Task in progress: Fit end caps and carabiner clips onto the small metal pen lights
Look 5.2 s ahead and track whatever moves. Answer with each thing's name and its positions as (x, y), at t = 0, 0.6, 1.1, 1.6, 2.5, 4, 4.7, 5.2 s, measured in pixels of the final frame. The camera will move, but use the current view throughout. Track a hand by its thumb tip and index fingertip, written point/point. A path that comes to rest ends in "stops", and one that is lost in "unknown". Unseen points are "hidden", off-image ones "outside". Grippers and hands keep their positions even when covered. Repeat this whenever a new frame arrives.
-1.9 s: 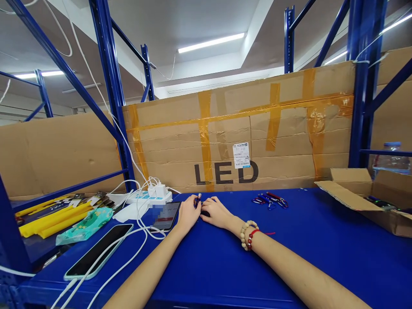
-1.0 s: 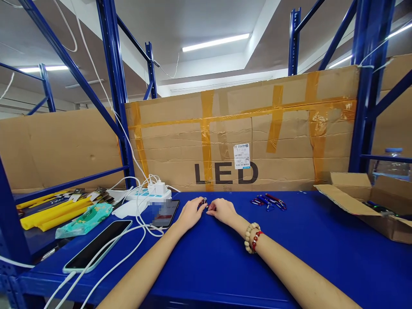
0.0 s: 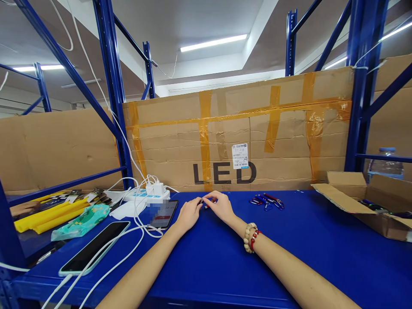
left hand: (205, 207)/(204, 203) (205, 208)/(203, 204) (205, 208)/(204, 203) (204, 213)/(206, 206) (207, 208)/(208, 200) (207, 206)/(207, 202) (203, 203)/(202, 199) (204, 198)/(204, 194)
right hand: (203, 197)/(204, 199) (203, 201)/(202, 204) (201, 204)/(201, 204) (211, 192)/(212, 196) (202, 205)/(201, 204) (203, 198)/(202, 200) (203, 200)/(202, 200) (200, 204)/(201, 199)

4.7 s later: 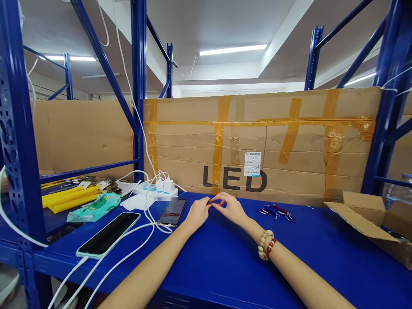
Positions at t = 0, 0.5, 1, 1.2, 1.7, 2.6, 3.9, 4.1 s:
right hand: (215, 202)/(212, 201) (209, 205)/(210, 201) (209, 201)/(211, 200) (211, 195)/(210, 195) (209, 199)/(207, 200) (210, 200)/(208, 197) (211, 209)/(207, 210) (211, 209)/(208, 211)

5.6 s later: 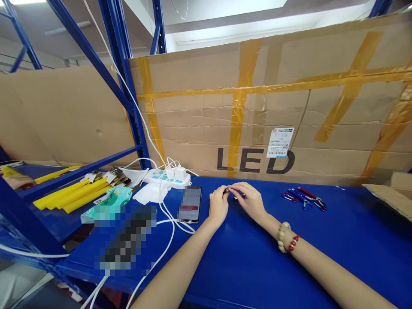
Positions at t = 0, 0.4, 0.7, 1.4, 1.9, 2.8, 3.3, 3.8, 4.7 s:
blue metal pen light: hidden hidden hidden (219, 191) (228, 195) (231, 195) (237, 196) (237, 201) (235, 201)
small metal end cap: hidden hidden hidden hidden (253, 197) (245, 190) (245, 192) (244, 199) (245, 198)
left hand: (233, 191)/(232, 189) (232, 192)/(231, 190) (233, 192)/(231, 189) (228, 188)/(226, 187) (237, 191)/(236, 194) (241, 193)/(239, 192) (246, 195)/(246, 196) (247, 200)/(246, 201) (247, 199)/(246, 200)
right hand: (233, 189)/(229, 189) (231, 191)/(227, 193) (229, 192)/(228, 195) (253, 192)/(254, 194) (248, 197)/(251, 198) (245, 185)/(243, 190) (244, 188)/(242, 193) (245, 198)/(245, 199) (245, 198)/(246, 198)

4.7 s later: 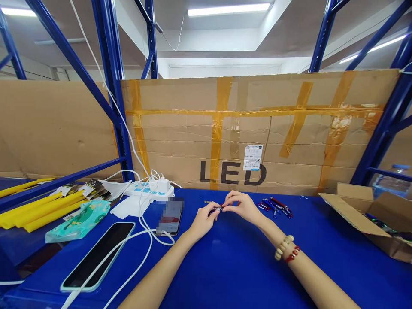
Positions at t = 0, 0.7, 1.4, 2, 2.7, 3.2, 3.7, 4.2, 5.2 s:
blue metal pen light: (213, 211) (215, 219) (215, 213) (222, 222) (224, 218) (225, 215) (225, 224) (226, 223) (225, 215)
small metal end cap: (221, 208) (223, 219) (222, 209) (230, 222) (232, 214) (232, 215) (232, 222) (234, 221) (233, 214)
left hand: (223, 209)/(223, 210) (226, 218)/(224, 222) (225, 210)/(224, 211) (229, 223)/(228, 226) (232, 216)/(233, 216) (232, 215)/(231, 217) (235, 223)/(231, 226) (235, 221)/(232, 225) (232, 214)/(230, 218)
right hand: (220, 207)/(222, 208) (221, 218)/(225, 219) (222, 208)/(221, 210) (228, 220)/(231, 222) (232, 210)/(233, 215) (234, 213)/(231, 212) (234, 220)/(233, 223) (233, 221)/(237, 221) (233, 211)/(234, 213)

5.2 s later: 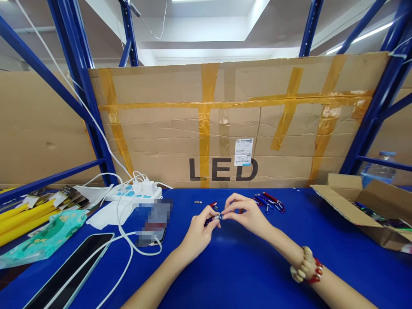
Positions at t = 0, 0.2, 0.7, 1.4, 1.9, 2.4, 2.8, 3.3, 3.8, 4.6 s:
blue metal pen light: (212, 219) (212, 223) (215, 226) (218, 225) (219, 229) (219, 231) stops
small metal end cap: (220, 217) (222, 221) (222, 222) (226, 224) (222, 227) (225, 229) (226, 229) (227, 228) (226, 227) (223, 230)
left hand: (219, 217)/(218, 222) (221, 221)/(220, 225) (222, 227)/(225, 222) (219, 227)/(227, 223) (220, 231)/(226, 229) (220, 234)/(228, 238) (220, 234)/(230, 244) (221, 233)/(231, 238) (221, 232)/(228, 236) (220, 233)/(224, 240)
right hand: (220, 215)/(222, 216) (222, 219)/(223, 220) (220, 222)/(224, 224) (225, 224)/(229, 224) (218, 225)/(226, 229) (221, 227)/(229, 232) (220, 228)/(229, 234) (221, 227)/(229, 229) (223, 227)/(229, 231) (219, 227)/(226, 232)

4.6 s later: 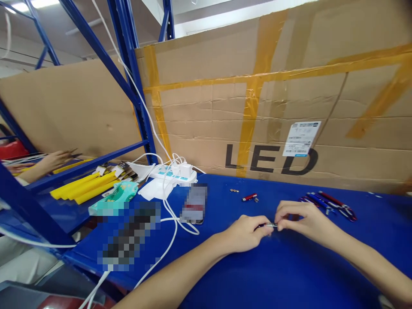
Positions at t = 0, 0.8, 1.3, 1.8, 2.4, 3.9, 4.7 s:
blue metal pen light: (265, 225) (262, 218) (257, 215) (243, 202) (253, 209) (262, 218) (261, 217)
small metal end cap: (275, 226) (269, 217) (266, 213) (265, 211) (263, 208) (277, 218) (273, 216)
left hand: (271, 228)/(274, 237) (264, 220)/(269, 226) (265, 215)/(269, 218) (250, 199)/(251, 198) (262, 209)/(264, 208) (272, 217)/(279, 220) (269, 215)/(280, 216)
right hand: (271, 221)/(278, 228) (264, 217)/(276, 232) (266, 214)/(270, 218) (281, 211)/(282, 212) (262, 209)/(263, 214) (278, 220)/(278, 220) (273, 219)/(278, 228)

